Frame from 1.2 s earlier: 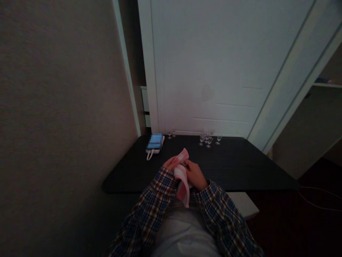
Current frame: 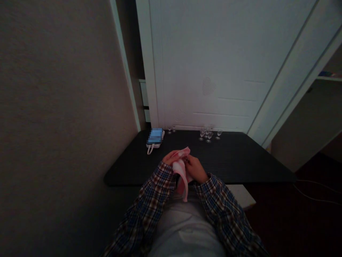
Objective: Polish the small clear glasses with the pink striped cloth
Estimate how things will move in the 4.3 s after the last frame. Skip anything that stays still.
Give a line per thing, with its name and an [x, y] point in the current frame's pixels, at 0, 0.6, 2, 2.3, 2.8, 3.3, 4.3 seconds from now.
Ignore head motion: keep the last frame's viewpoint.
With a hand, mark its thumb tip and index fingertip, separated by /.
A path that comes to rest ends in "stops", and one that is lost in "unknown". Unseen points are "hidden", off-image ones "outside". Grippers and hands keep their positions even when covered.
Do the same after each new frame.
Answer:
left hand: [182, 156]/[183, 153] [188, 163]/[186, 156] [174, 151]/[177, 149] [177, 151]/[178, 149] [178, 153]/[177, 151] [179, 153]/[181, 151] [180, 154]/[181, 150]

